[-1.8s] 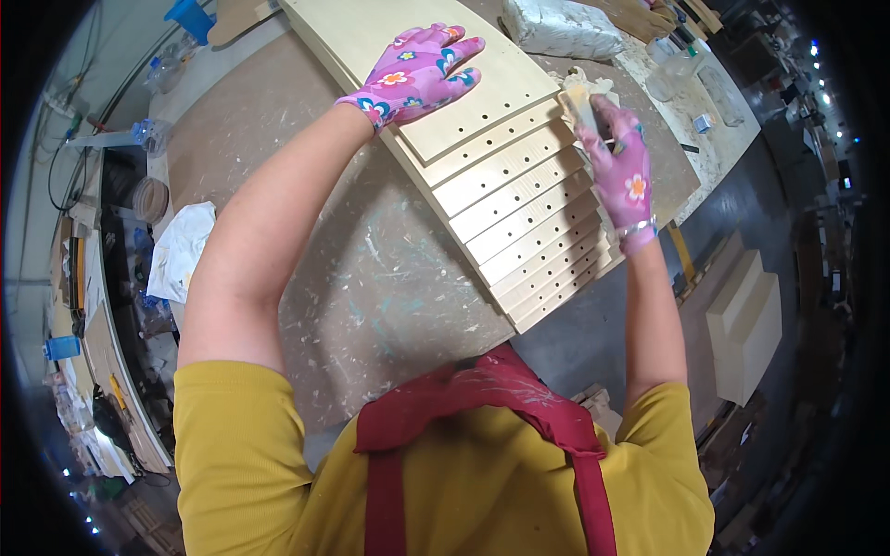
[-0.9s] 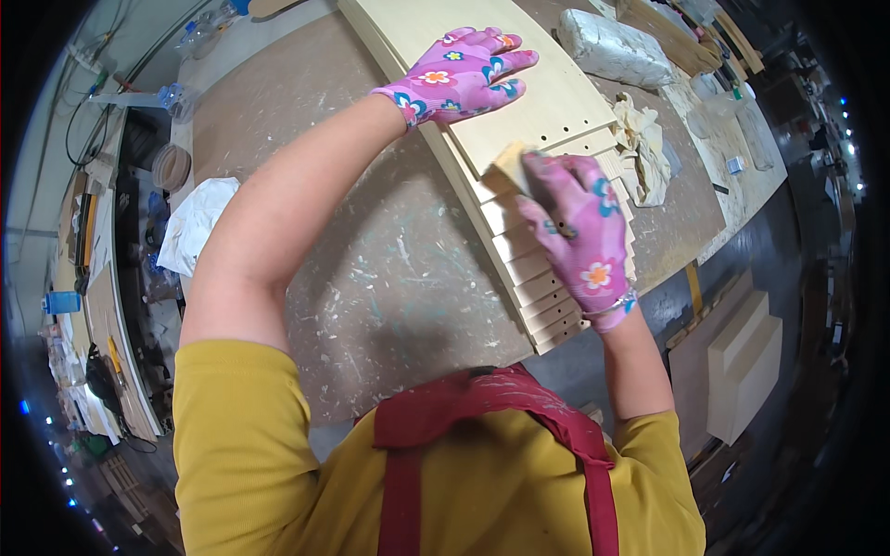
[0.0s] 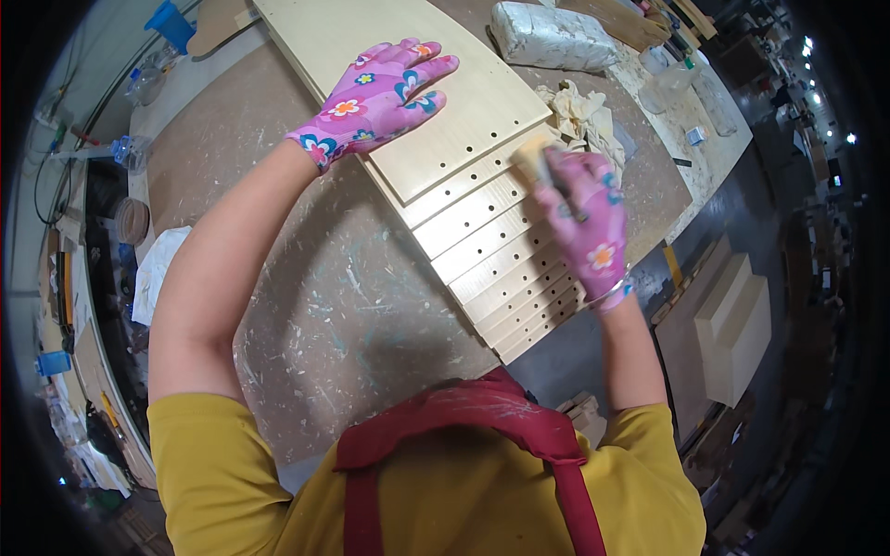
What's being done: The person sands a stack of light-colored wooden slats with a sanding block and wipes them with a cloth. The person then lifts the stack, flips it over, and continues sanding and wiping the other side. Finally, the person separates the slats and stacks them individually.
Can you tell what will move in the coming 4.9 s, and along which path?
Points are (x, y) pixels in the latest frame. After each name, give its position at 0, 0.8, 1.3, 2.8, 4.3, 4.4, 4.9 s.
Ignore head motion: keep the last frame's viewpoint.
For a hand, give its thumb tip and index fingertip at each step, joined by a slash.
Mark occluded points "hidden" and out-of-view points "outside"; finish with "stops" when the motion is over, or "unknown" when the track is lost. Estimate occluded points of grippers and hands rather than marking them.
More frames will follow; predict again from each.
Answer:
yellow and grey sanding block: (535, 161) (463, 207) (393, 339) (175, 301) stops
cream wiping cloth: (584, 122) (584, 122) (584, 122) (584, 122) (596, 190) (596, 184) (531, 112)
left hand: (435, 98)/(447, 61) (441, 99)/(452, 59) (382, 111)/(403, 58) (272, 349)/(287, 320) (424, 64)/(413, 30) stops
right hand: (540, 187)/(547, 149) (469, 237)/(472, 194) (414, 341)/(416, 302) (562, 244)/(559, 235) (584, 205)/(595, 182) (591, 176)/(598, 156) (554, 115)/(552, 95)

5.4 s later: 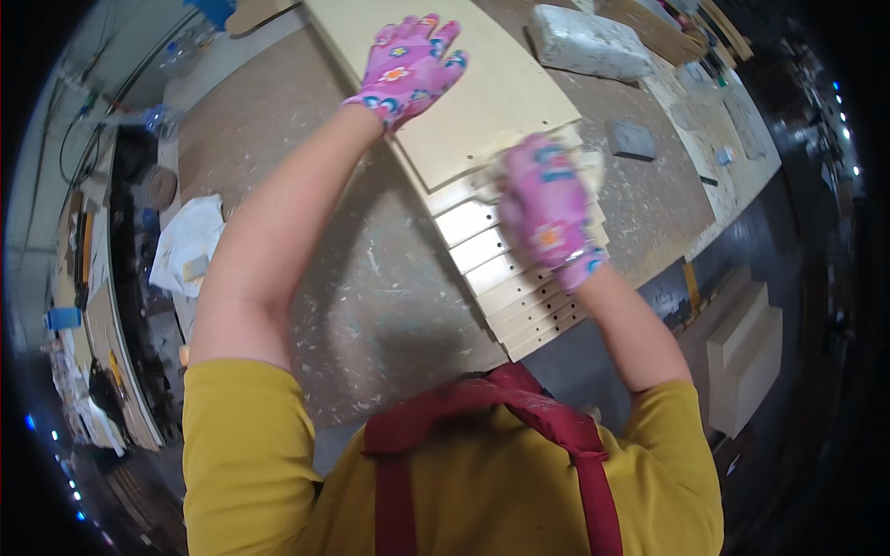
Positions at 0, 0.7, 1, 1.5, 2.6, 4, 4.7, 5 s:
cream wiping cloth: (545, 170) (431, 166) (487, 223) (633, 172) (554, 214) (554, 246) (497, 270) (551, 303)
right hand: (506, 184)/(507, 169) (439, 189)/(436, 166) (486, 196)/(486, 172) (641, 145)/(648, 127) (529, 240)/(531, 214) (524, 264)/(526, 257) (480, 302)/(475, 281) (556, 286)/(559, 263)

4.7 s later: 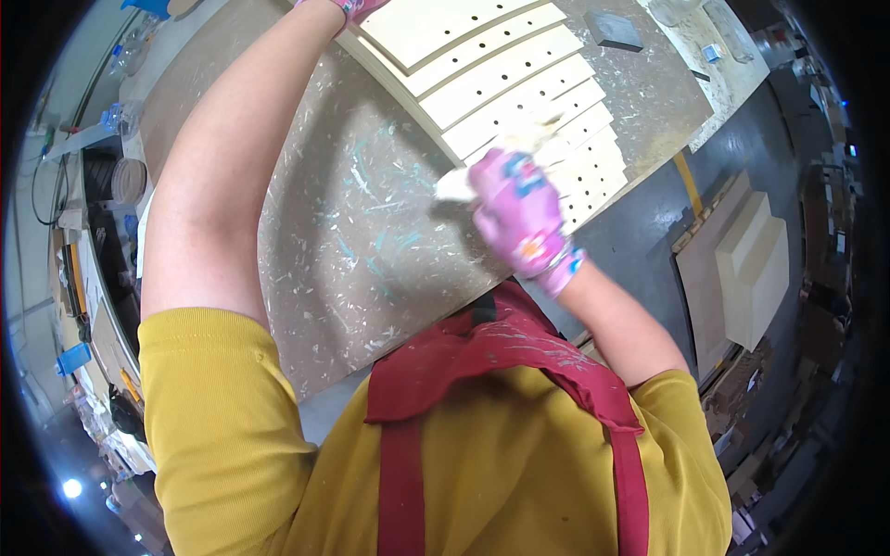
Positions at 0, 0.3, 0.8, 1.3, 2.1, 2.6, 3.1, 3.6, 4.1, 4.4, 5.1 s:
cream wiping cloth: (498, 156) (566, 182) (626, 142) (589, 140) (538, 232) (622, 156) (594, 162) (565, 214) (597, 192) (634, 162) (539, 227)
right hand: (484, 199)/(475, 176) (567, 165)/(566, 140) (625, 124)/(626, 118) (560, 161)/(560, 143) (550, 216)/(556, 188) (629, 143)/(632, 126) (587, 167)/(587, 151) (568, 217)/(564, 194) (561, 201)/(562, 180) (644, 143)/(646, 133) (518, 240)/(517, 224)

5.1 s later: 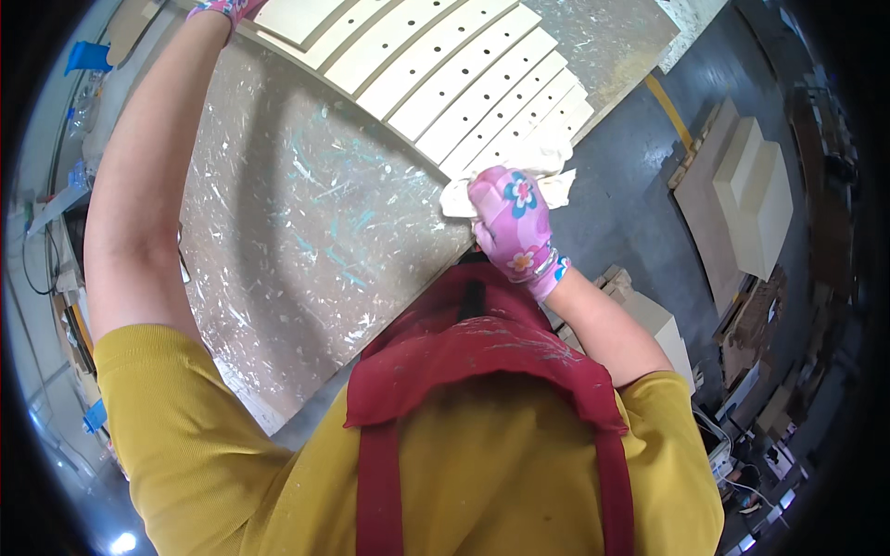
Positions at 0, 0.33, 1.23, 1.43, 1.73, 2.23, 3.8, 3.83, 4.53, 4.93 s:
cream wiping cloth: (503, 178) (515, 173) (574, 125) (606, 110) (607, 101) (548, 156) (556, 170) (563, 158) (592, 127) (601, 185)
right hand: (483, 196)/(478, 179) (485, 196)/(481, 172) (567, 116)/(564, 105) (616, 85)/(620, 75) (619, 79)/(620, 66) (523, 181)/(517, 158) (565, 149)/(570, 129) (560, 147)/(565, 127) (574, 132)/(583, 118) (627, 156)/(625, 144)

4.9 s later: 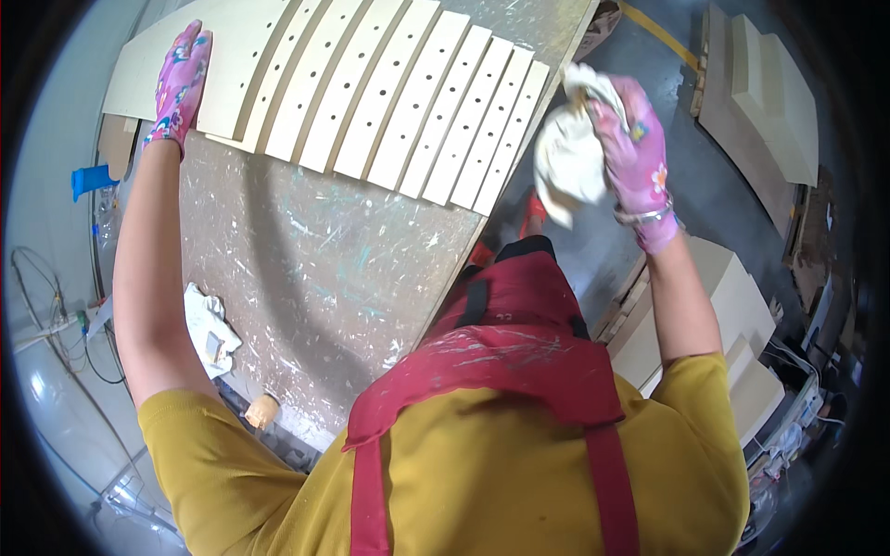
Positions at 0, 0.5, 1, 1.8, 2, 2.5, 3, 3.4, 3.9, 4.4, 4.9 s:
cream wiping cloth: (573, 146) (531, 194) (486, 177) outside (392, 31) outside stops
stack of light wooden slats: (289, 81) (289, 81) (289, 81) (289, 81) (289, 81) (268, 92) (280, 109) (303, 122) (304, 152) (301, 161) (280, 124)
left hand: (205, 35)/(195, 22) (204, 39)/(193, 26) (208, 37)/(197, 25) (216, 39)/(202, 28) (216, 44)/(203, 31) (187, 96)/(148, 128) (186, 111)/(209, 135) (218, 127)/(243, 128) (277, 183)/(279, 193) (260, 212)/(297, 182) (222, 139)/(264, 121)
right hand: (592, 102)/(590, 89) (551, 165)/(541, 142) (495, 165)/(481, 138) outside (426, 90)/(387, 61) outside (234, 15)/(235, 16) (282, 8)/(278, 5) (360, 4)/(341, 11) (344, 6)/(334, 34) (307, 2)/(285, 40)

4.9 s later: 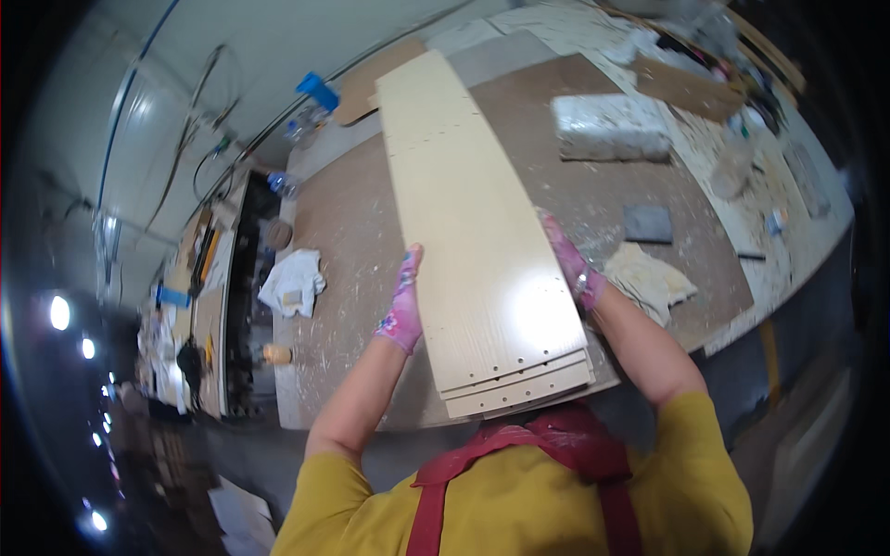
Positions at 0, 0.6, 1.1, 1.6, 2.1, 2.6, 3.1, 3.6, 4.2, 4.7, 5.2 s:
stack of light wooden slats: (466, 222) (532, 204) (544, 190) (542, 201) (524, 245) (469, 241) (470, 247) (462, 258) (497, 258) (462, 271) (468, 262)
left hand: (419, 245)/(450, 249) (433, 223)/(437, 220) (419, 126)/(423, 132) (414, 117)/(419, 126) (408, 197)/(417, 192) (421, 279)/(443, 276) (448, 306)/(462, 300) (430, 341)/(449, 334) (458, 353)/(474, 349) (413, 388)/(423, 387) (473, 420)/(489, 412)
right hand: (532, 209)/(502, 217) (592, 205)/(598, 211) (600, 228)/(615, 231) (613, 251)/(621, 234) (612, 302)/(609, 294) (568, 263)/(555, 250) (577, 238)/(550, 244) (582, 303)/(567, 291) (633, 307)/(607, 306) (583, 393)/(590, 367) (575, 392)/(587, 369)

